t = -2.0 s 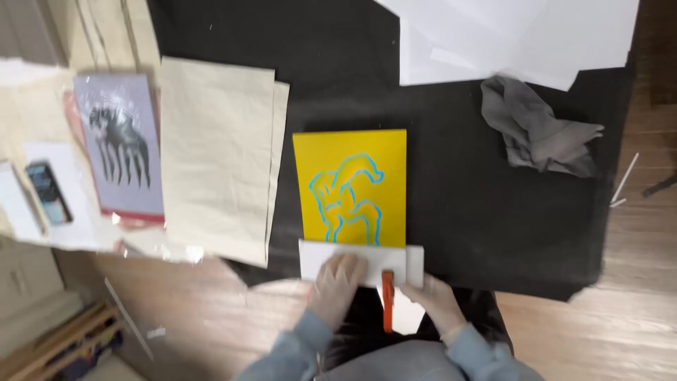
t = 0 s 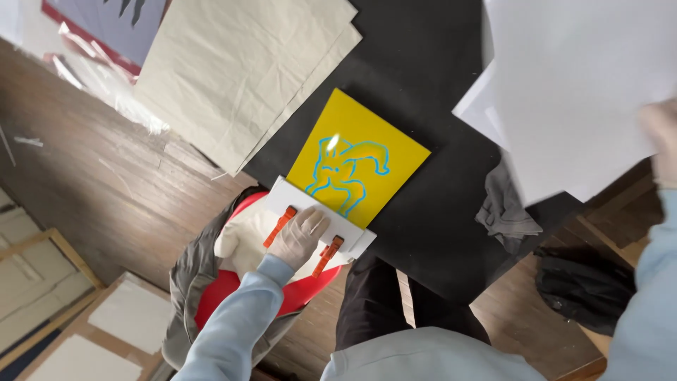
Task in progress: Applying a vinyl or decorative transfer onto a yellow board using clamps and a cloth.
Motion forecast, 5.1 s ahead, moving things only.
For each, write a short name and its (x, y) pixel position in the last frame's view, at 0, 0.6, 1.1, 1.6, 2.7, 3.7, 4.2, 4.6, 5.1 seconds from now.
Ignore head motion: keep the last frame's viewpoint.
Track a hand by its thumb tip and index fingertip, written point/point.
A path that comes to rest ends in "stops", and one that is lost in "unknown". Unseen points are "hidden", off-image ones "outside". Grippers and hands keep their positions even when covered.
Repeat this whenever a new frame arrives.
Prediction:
white cover sheet: (582, 95) (377, 136) (375, 132) (376, 130) (368, 132) stops
gray cloth: (506, 210) (506, 210) (506, 210) (506, 210) (512, 200) (380, 102) (414, 137) (471, 190) (417, 150)
left hand: (309, 234)/(326, 219) (315, 231)/(323, 220) (313, 235)/(322, 221) (318, 230)/(321, 223) (348, 166)/(349, 140) (346, 173)/(345, 145) (351, 170)/(344, 145) (348, 169)/(343, 147) (344, 172)/(341, 146)
right hand: (591, 139)/(602, 112) (413, 160)/(412, 130) (366, 171)/(365, 129) (363, 171)/(365, 128) (486, 206)/(488, 188) (333, 122)/(316, 107) (386, 154)/(365, 140) (445, 204)/(424, 188) (382, 163)/(366, 152)

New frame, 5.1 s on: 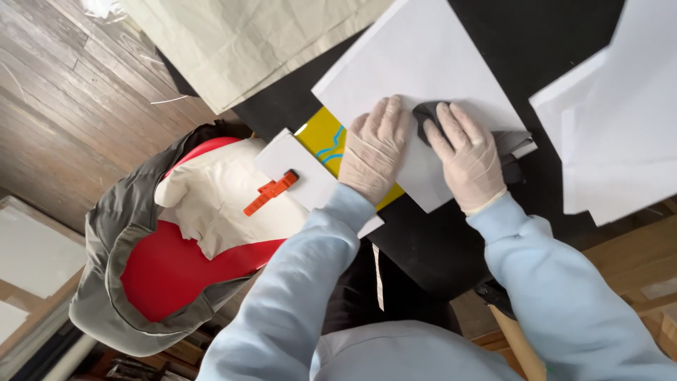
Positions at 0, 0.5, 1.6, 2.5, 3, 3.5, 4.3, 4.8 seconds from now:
yellow board with blue drawing: (325, 141) (325, 141) (325, 141) (325, 141) (325, 141) (397, 142) (383, 141) (392, 136)
white cover sheet: (419, 90) (419, 90) (419, 90) (435, 106) hidden hidden hidden hidden
gray cloth: (471, 132) (456, 80) (516, 216) (528, 233) stops
orange spring clamp: (328, 238) (328, 238) (328, 238) (328, 238) (328, 238) (328, 238) (325, 244) (314, 282)
white card strip: (305, 178) (305, 178) (305, 178) (305, 178) (323, 195) (327, 194) (320, 198) (325, 190)
left hand: (395, 140)/(408, 108) (392, 142)/(405, 111) (399, 142)/(407, 114) (312, 221)/(296, 218) (318, 208)/(312, 206) (320, 205)/(316, 201) (314, 206)/(309, 197) (318, 205)/(313, 196)
right hand: (445, 140)/(430, 122) (424, 96)/(404, 70) (511, 231)/(505, 205) (468, 164)/(535, 117) unknown

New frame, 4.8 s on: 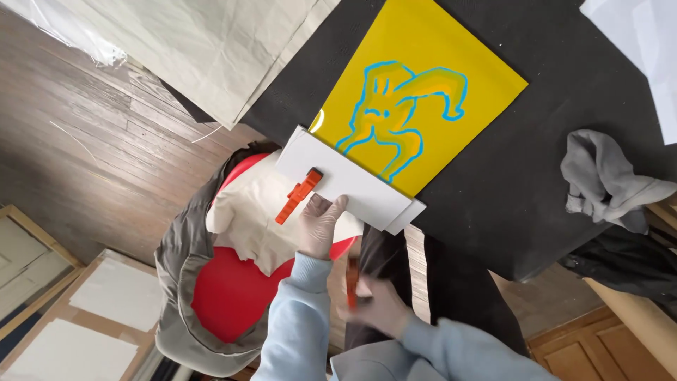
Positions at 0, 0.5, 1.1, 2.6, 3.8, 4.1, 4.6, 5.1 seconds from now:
yellow board with blue drawing: (404, 112) (383, 126) (424, 98) (396, 115) (414, 105) stops
orange spring clamp: (352, 282) (510, 186) (519, 176) stops
orange spring clamp: (299, 195) (299, 195) (312, 183) (603, 113) stops
white card strip: (345, 183) (324, 193) (345, 163) (307, 201) (301, 244) (253, 326) outside outside
white card strip: (408, 216) (398, 218) hidden (392, 220) (398, 252) (347, 285) outside outside
left hand: (342, 201)/(337, 193) (340, 202)/(335, 192) (365, 192)/(366, 181) (348, 176)/(300, 186) (292, 237)/(301, 222) (253, 292)/(261, 261) outside outside
right hand: (345, 313)/(348, 279) (482, 219)/(533, 190) (285, 215)/(287, 202) (468, 202)/(476, 186) (390, 275)/(422, 223) (400, 336)/(414, 277) (561, 24)/outside outside

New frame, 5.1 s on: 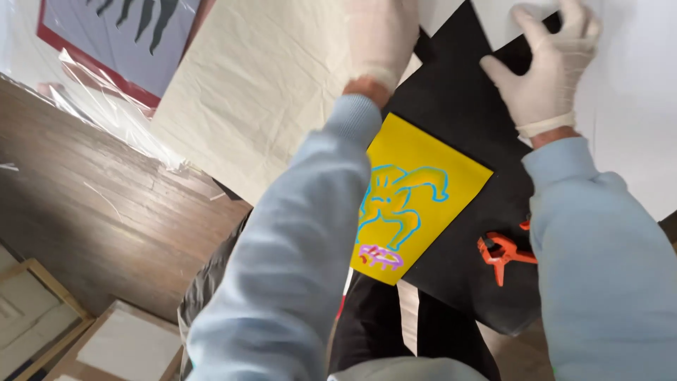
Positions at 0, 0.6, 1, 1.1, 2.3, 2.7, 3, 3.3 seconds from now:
yellow board with blue drawing: (404, 197) (404, 197) (399, 174) (397, 174) (406, 171) (402, 177) stops
white card strip: (513, 19) (480, 84) hidden hidden hidden hidden hidden hidden
left hand: outside (345, 279)/(336, 262) (350, 279)/(338, 258) (350, 277)/(338, 257) (355, 280)/(333, 263) stops
right hand: (493, 69)/(520, 29) (411, 307)/(413, 300) (371, 305)/(367, 287) (369, 305)/(364, 286) (366, 224)/(357, 216) (378, 194)/(368, 187) (362, 220)/(353, 219) (485, 126)/(481, 117)

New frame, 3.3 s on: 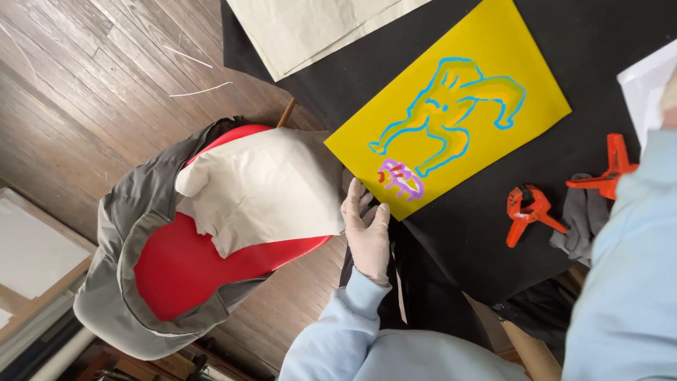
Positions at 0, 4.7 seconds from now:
left hand: (384, 207)/(356, 179) (497, 86)/(481, 73)

